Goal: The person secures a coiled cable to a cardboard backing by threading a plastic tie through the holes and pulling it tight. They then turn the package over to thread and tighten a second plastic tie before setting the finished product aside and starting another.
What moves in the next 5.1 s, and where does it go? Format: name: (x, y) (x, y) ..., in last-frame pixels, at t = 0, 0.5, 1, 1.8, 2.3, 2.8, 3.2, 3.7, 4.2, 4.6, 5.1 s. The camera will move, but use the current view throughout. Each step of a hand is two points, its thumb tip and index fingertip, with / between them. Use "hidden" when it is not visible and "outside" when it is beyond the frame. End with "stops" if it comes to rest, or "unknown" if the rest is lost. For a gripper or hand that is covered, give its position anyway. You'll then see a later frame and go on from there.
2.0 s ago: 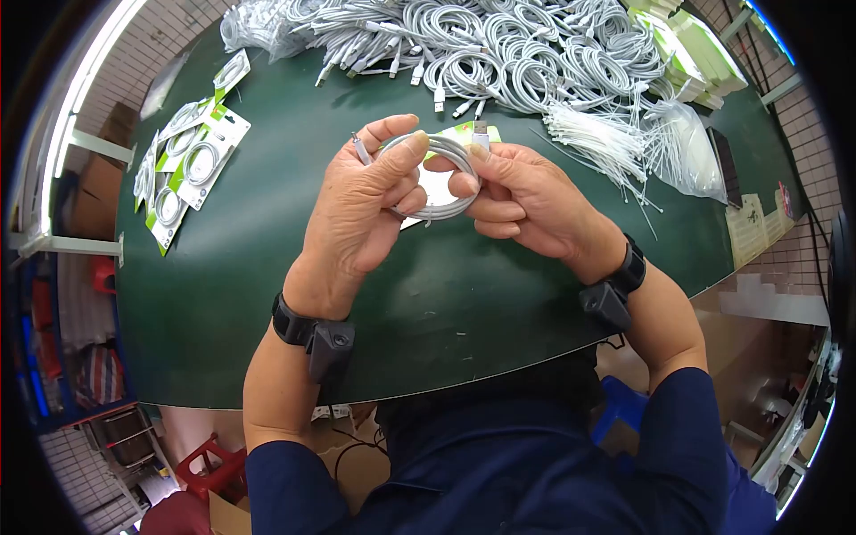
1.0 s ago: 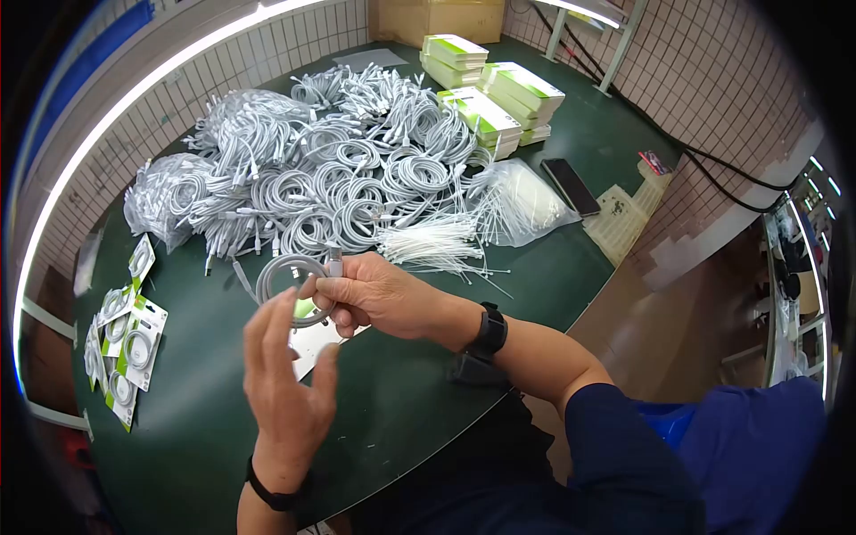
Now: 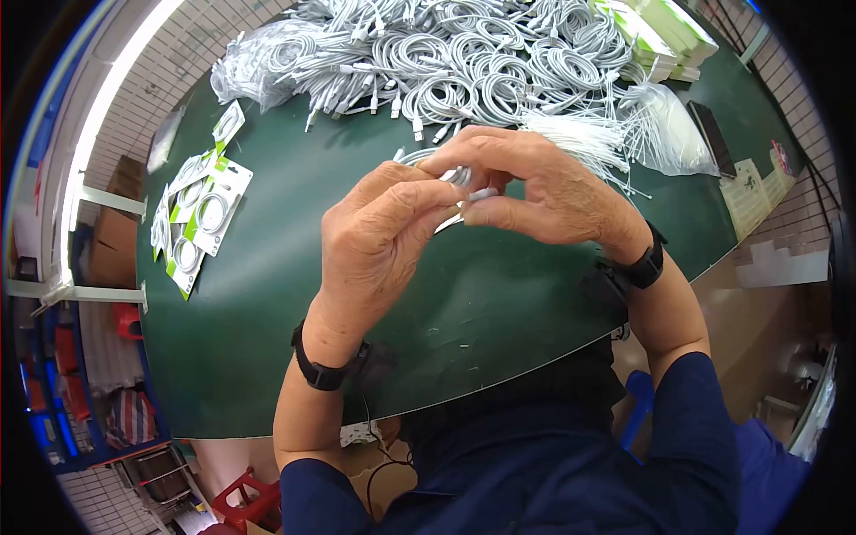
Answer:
coiled white USB cable: (439, 175) (448, 188) (458, 118) (463, 111) (428, 174) (435, 144) (419, 189) (432, 138) (424, 173) (422, 184) (424, 195)
green and white backing card: (447, 214) (447, 214) (447, 214) (422, 160) (436, 233) (450, 210) (433, 243) (424, 185) (412, 190) (411, 197) (408, 217)
left hand: (449, 204)/(454, 191) (449, 234)/(462, 224) (434, 238)/(417, 182) (383, 187)/(407, 156) (431, 262)/(444, 238) (434, 249)/(430, 239) (382, 242)/(422, 240) (414, 207)/(431, 182) (415, 215)/(430, 184) (419, 187)/(423, 185) (416, 199)/(414, 188)
right hand: (466, 211)/(430, 167) (479, 233)/(468, 201) (479, 158)/(479, 136) (483, 146)/(488, 128) (454, 208)/(457, 191) (443, 186)/(451, 171) (437, 228)/(443, 220) (458, 189)/(455, 163) (453, 217)/(440, 200) (443, 234)/(428, 213) (435, 250)/(432, 219)

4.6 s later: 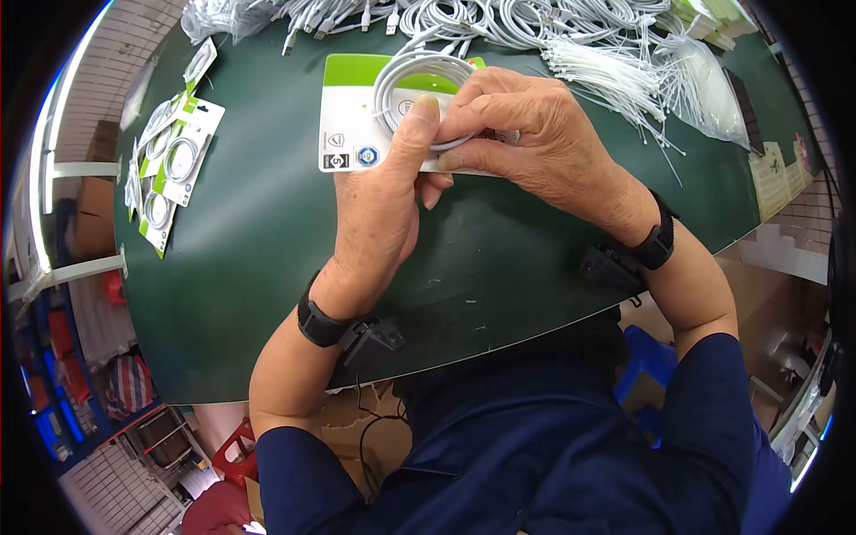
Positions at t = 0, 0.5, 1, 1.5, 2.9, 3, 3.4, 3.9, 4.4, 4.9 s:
coiled white USB cable: (428, 102) (429, 116) (414, 113) (383, 99) (389, 121) (389, 121) (387, 124) (407, 140) (493, 254) (615, 345)
green and white backing card: (415, 114) (414, 138) (406, 122) (390, 118) (399, 115) (401, 115) (400, 120) (408, 128) (478, 203) (527, 288)
white plastic zip tie: hidden hidden hidden hidden hidden hidden hidden hidden (563, 51) (586, 22)
left hand: (424, 104)/(428, 104) (419, 122)/(415, 109) (402, 120)/(392, 101) (377, 106)/(361, 95) (378, 119)/(359, 103) (378, 117)/(358, 101) (378, 116)/(362, 99) (397, 129)/(367, 96) (457, 213)/(469, 169) (479, 290)/(512, 242)
right hand: (453, 166)/(435, 138) (442, 187)/(440, 147) (445, 180)/(435, 147) (574, 87)/(582, 82) (546, 63)/(549, 58) (549, 65)/(551, 58) (537, 74)/(547, 69) (543, 52)/(541, 42) (549, 26)/(556, 24) (579, 16)/(570, 3)

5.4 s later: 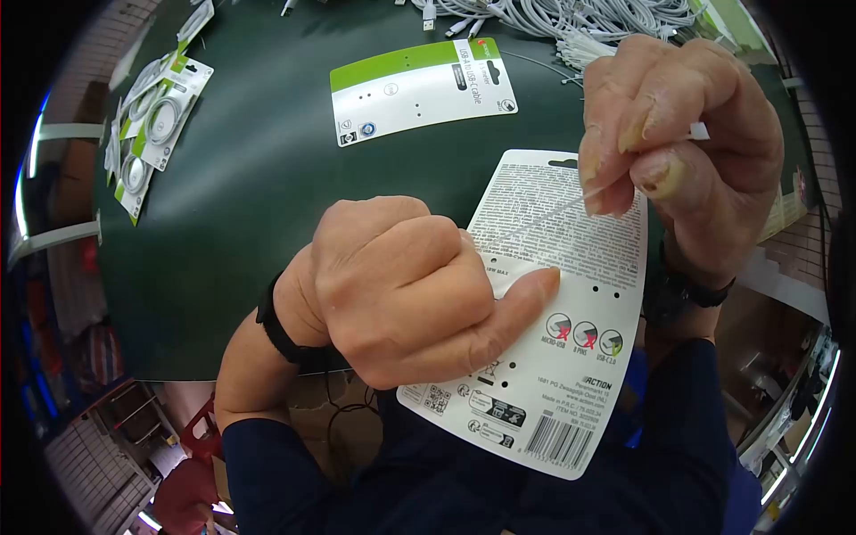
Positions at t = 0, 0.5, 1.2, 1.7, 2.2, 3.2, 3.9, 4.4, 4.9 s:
coiled white USB cable: hidden hidden hidden (460, 69) outside (439, 13) (447, 20) (472, 20) (480, 16)
green and white backing card: (538, 310) (536, 312) (534, 312) (433, 36) outside (422, 12) (453, 25) (460, 31) (466, 22)
white plastic zip tie: (588, 195) (585, 199) (548, 249) (432, 168) (450, 84) (437, 112) hidden hidden hidden
left hand: (477, 299)/(544, 279) (473, 305)/(544, 279) (484, 290)/(534, 259) (443, 69)/(418, 42) outside (428, 17)/(414, 6) (454, 27)/(433, 14) (444, 32)/(431, 8) (454, 24)/(446, 15)
right hand: (650, 186)/(645, 139) (644, 182)/(636, 139) (557, 263)/(549, 246) (615, 36)/(634, 1) (509, 95)/(493, 69) (500, 88)/(486, 73) (476, 99)/(471, 81) (473, 94)/(476, 79) (483, 88)/(487, 75)

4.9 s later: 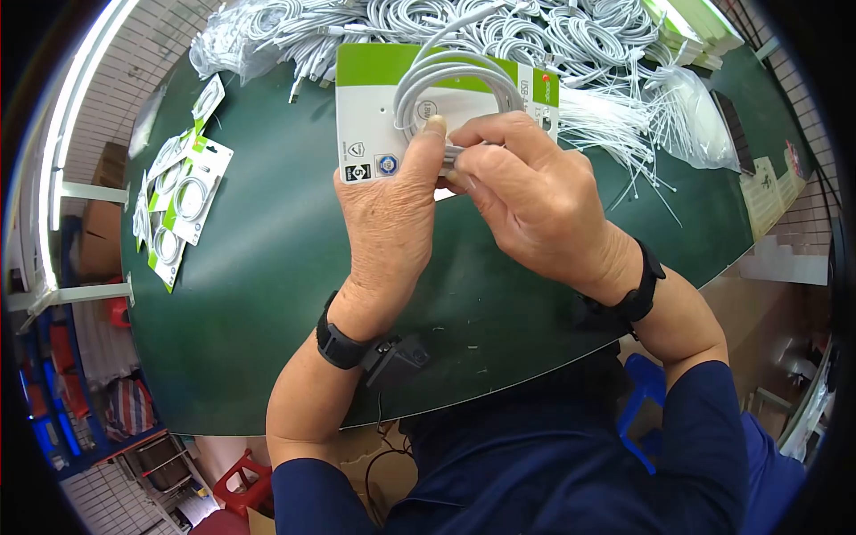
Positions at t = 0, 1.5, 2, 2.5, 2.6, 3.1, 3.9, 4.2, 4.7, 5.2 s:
coiled white USB cable: (457, 107) (445, 101) (469, 109) (470, 116) (471, 116) (466, 106) (467, 111) (478, 108) (481, 114) (456, 108)
green and white backing card: (447, 115) (437, 97) (461, 117) (460, 118) (460, 117) (445, 103) (446, 104) (455, 105) (467, 110) (451, 107)
white plastic zip tie: hidden (450, 231) (493, 115) (484, 117) (483, 123) (484, 172) (485, 178) (486, 180) (485, 178) (463, 169)
left hand: (437, 122)/(430, 109) (429, 123)/(414, 95) (455, 137)/(435, 104) (455, 136)/(456, 126) (455, 134)/(457, 124) (444, 134)/(447, 123) (444, 135)/(449, 125) (459, 142)/(459, 130) (460, 146)/(463, 134) (436, 126)/(432, 101)
right hand: (469, 174)/(469, 166) (461, 241)/(458, 231) (485, 136)/(506, 128) (495, 127)/(477, 112) (497, 139)/(473, 120) (507, 182)/(488, 172) (502, 173)/(493, 164) (496, 167)/(485, 159) (498, 167)/(486, 156) (596, 51)/(591, 36)

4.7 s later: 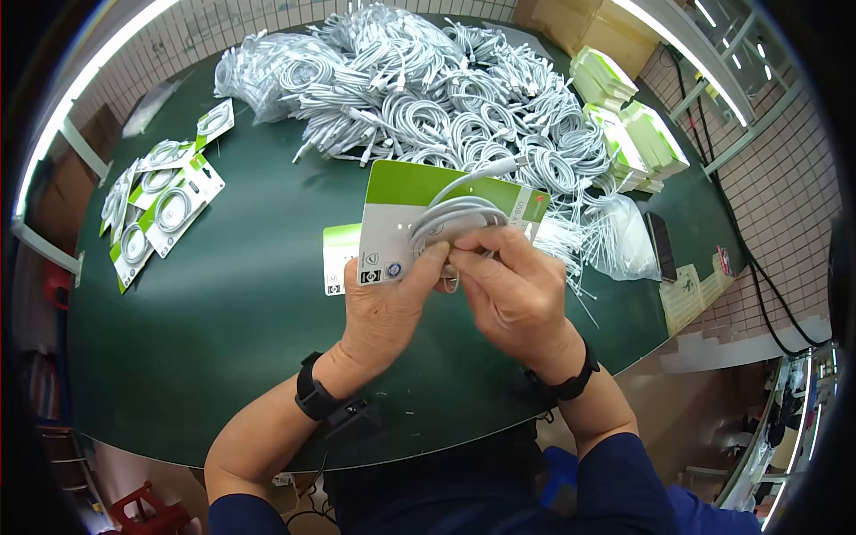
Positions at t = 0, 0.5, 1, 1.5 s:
coiled white USB cable: (459, 227) (444, 220) (477, 256) (486, 271)
green and white backing card: (449, 222) (441, 218) (474, 248) (483, 257)
white plastic zip tie: (452, 276) (438, 266) (457, 295) (464, 291)
left hand: (439, 248)/(441, 239) (428, 230)/(427, 209) (459, 265)/(455, 223) (469, 275)/(469, 241)
right hand: (463, 269)/(458, 259) (552, 192)/(551, 181) (507, 265)/(479, 250) (501, 286)/(490, 264)

